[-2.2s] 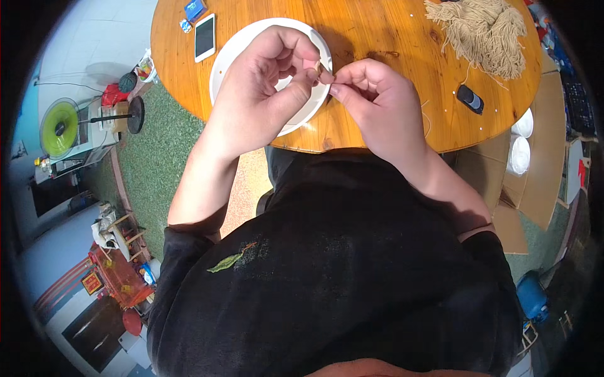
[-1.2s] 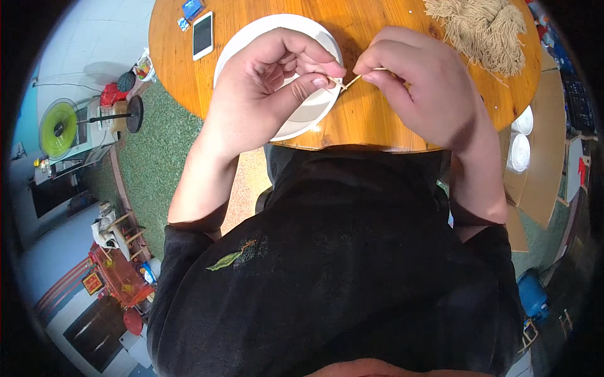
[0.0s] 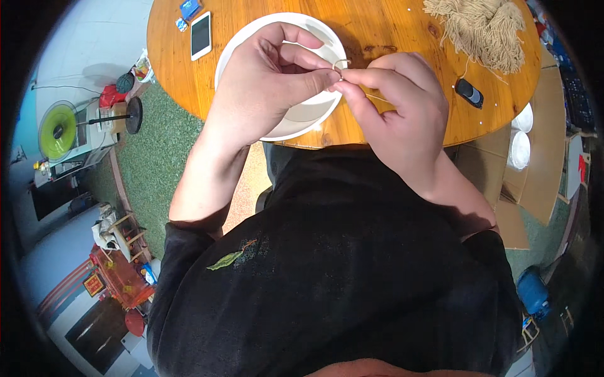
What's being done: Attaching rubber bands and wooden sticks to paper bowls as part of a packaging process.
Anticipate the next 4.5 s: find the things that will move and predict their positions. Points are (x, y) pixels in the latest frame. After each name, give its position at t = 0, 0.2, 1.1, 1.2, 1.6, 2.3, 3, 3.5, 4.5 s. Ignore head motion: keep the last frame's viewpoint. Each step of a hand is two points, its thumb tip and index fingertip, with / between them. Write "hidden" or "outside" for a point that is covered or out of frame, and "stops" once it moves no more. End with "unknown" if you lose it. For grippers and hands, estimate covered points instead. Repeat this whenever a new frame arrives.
orange paper bowl with white interior: (280, 75) (282, 75) (285, 70) (284, 71) (284, 72) (286, 70) (283, 75) (289, 71) (298, 64)
beige string with stiff tips: (349, 72) (349, 69) (352, 81) (350, 80) (354, 85) (353, 83) (341, 107) (338, 92) (363, 76)
left hand: (330, 78)/(323, 48) (332, 75)/(321, 50) (342, 97)/(341, 81) (344, 96)/(343, 86) (335, 85)/(333, 80) (310, 115)/(314, 112) (328, 111)/(331, 104) (328, 88)/(332, 85) (335, 84)/(334, 70)
right hand: (347, 88)/(356, 81) (350, 82)/(357, 80) (363, 83)/(349, 85) (362, 84)/(348, 87) (352, 93)/(352, 66) (363, 79)/(372, 73) (333, 84)/(334, 82) (339, 109)/(349, 97) (360, 113)/(361, 109)

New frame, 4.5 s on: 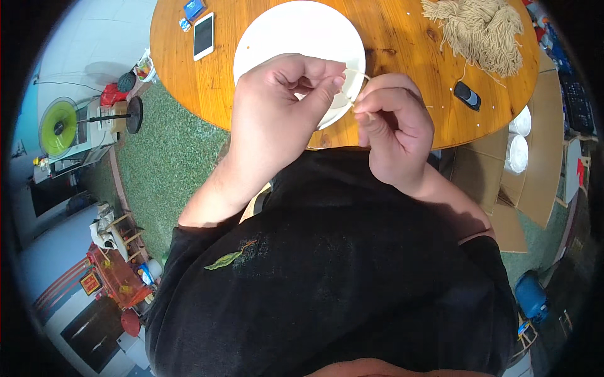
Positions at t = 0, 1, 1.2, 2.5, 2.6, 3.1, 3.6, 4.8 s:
orange paper bowl with white interior: (299, 65) (305, 68) (308, 69) (305, 76) (304, 76) (307, 81) (305, 82) (308, 99)
beige string with stiff tips: (361, 76) (375, 69) (387, 69) (400, 76) (399, 78) (400, 118) (397, 109) (404, 83)
left hand: (334, 85)/(334, 71) (374, 56)/(382, 54) (378, 61)/(388, 48) (362, 88)/(369, 65) (360, 89)/(366, 68) (369, 94)/(374, 86) (349, 95)/(341, 89) (254, 114)/(257, 108)
right hand: (359, 112)/(360, 108) (370, 76)/(365, 79) (374, 78)/(366, 81) (380, 96)/(386, 87) (378, 93)/(385, 84) (370, 102)/(378, 95) (388, 110)/(403, 106) (502, 81)/(488, 71)

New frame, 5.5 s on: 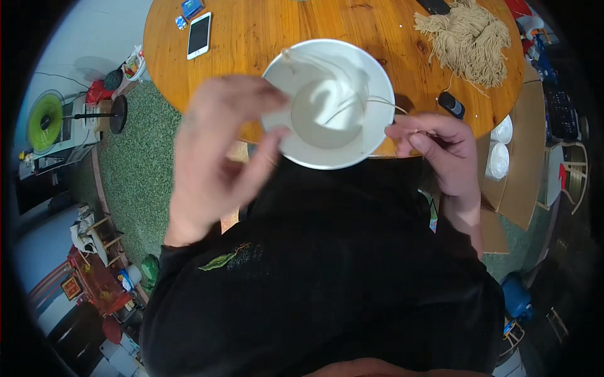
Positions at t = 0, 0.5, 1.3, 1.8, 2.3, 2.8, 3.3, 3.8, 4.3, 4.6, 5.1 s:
orange paper bowl with white interior: (327, 104) (309, 77) (308, 76) (312, 72) (314, 70) (312, 69) (303, 72) (300, 74) (307, 78) (312, 76) (313, 79)
beige string with stiff tips: (377, 100) (377, 84) (355, 40) (361, 44) (365, 52) (365, 54) (359, 66) (361, 72) (352, 100) (358, 101) (367, 96)
left hand: (285, 138)/(281, 101) (336, 129)/(334, 116) (286, 109)/(310, 75) (312, 96)/(322, 68) (328, 104)/(335, 76) (332, 111)/(341, 80) (323, 100)/(335, 86) (338, 88)/(335, 84) (333, 90)/(333, 88) (343, 97)/(343, 95) (353, 116)/(363, 96)
right hand: (415, 137)/(399, 122) (396, 108)/(387, 84) (368, 84)/(368, 58) (348, 102)/(362, 79) (346, 102)/(361, 84) (348, 104)/(368, 89) (345, 108)/(364, 102) (355, 110)/(365, 95) (361, 117)/(371, 83) (356, 116)/(360, 93) (370, 105)/(360, 100)

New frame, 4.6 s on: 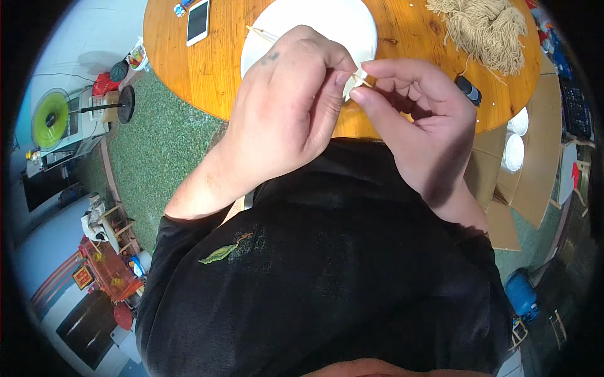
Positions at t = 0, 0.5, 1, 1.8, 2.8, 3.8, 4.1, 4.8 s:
orange paper bowl with white interior: (309, 53) (310, 55) (306, 53) (312, 60) (311, 59) (323, 64) (334, 58) (337, 60)
beige string with stiff tips: (362, 80) (374, 75) (364, 82) (362, 96) (361, 93) (372, 101) (377, 103) (373, 101)
left hand: (345, 76)/(345, 73) (358, 98)/(368, 73) (341, 89)/(360, 76) (340, 99)/(344, 96) (349, 88)/(347, 97) (355, 85)/(349, 86) (351, 77)/(345, 74) (358, 88)/(350, 83)
right hand: (361, 97)/(365, 71) (377, 84)/(366, 80) (377, 92)/(361, 81) (371, 96)/(382, 93) (368, 104)/(377, 96) (393, 108)/(398, 106) (401, 126)/(407, 126) (381, 126)/(387, 115)

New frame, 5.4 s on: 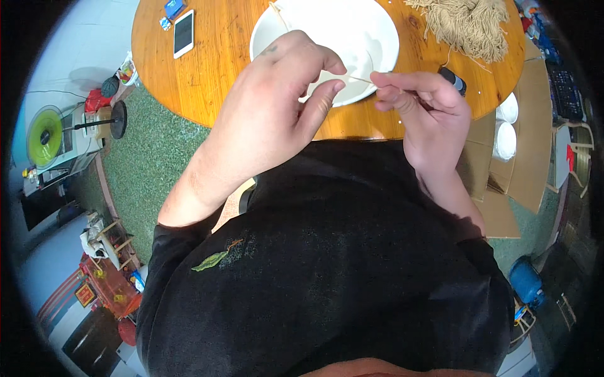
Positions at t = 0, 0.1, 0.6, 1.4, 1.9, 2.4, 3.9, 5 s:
beige string with stiff tips: (360, 79) (359, 85) (395, 69) (400, 62) (393, 58) (396, 52) (402, 51) (396, 64)
left hand: (335, 81)/(337, 72) (337, 85)/(339, 76) (377, 63)/(400, 50) (374, 80)/(384, 68) (367, 81)/(374, 67) (363, 83)/(354, 81) (379, 76)/(379, 69) (386, 73)/(385, 67)
right hand: (390, 87)/(385, 74) (387, 88)/(380, 78) (377, 76)/(372, 72) (394, 70)/(382, 72) (388, 73)/(375, 70) (386, 68)/(373, 66) (405, 69)/(396, 65) (410, 68)/(398, 61)

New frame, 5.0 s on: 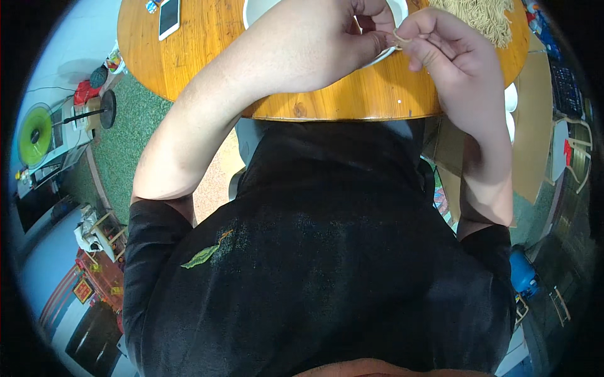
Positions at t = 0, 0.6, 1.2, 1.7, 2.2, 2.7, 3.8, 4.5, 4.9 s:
beige string with stiff tips: (398, 37) (400, 37) (400, 31) (401, 26) (406, 23) (407, 20) (412, 17) (416, 16) (400, 22)
left hand: (388, 45)/(387, 39) (388, 46)/(388, 40) (382, 45)/(377, 41) (385, 42)/(378, 36) (381, 33)/(381, 34) (383, 24)/(385, 30) (399, 36)/(396, 34) (383, 30)/(381, 25) (375, 36)/(374, 22)
right hand: (414, 43)/(400, 35) (414, 45)/(399, 35) (419, 33)/(403, 23) (413, 36)/(402, 22) (413, 33)/(400, 21) (415, 33)/(401, 22) (411, 23)/(410, 23) (410, 24)/(412, 21) (403, 24)/(409, 21)

